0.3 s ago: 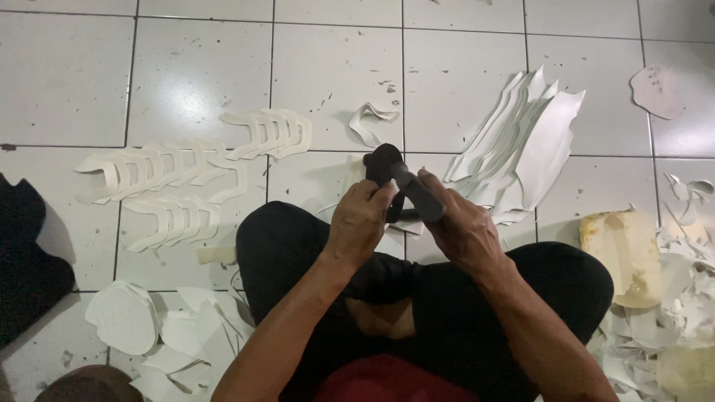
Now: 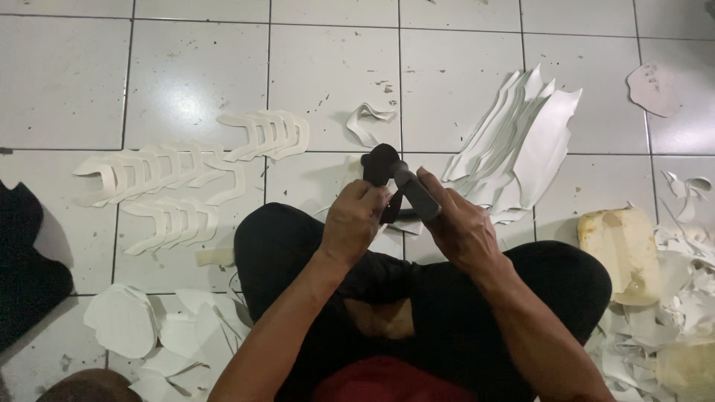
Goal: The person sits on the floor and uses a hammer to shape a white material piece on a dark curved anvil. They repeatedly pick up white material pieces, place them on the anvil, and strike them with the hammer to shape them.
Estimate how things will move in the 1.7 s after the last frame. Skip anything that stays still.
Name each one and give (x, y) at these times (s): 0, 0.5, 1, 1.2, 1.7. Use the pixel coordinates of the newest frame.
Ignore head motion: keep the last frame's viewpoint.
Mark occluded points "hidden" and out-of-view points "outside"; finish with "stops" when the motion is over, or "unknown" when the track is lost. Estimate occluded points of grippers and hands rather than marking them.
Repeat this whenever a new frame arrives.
small white material piece: (388, 194) (388, 198) (387, 203) (386, 206) (385, 212)

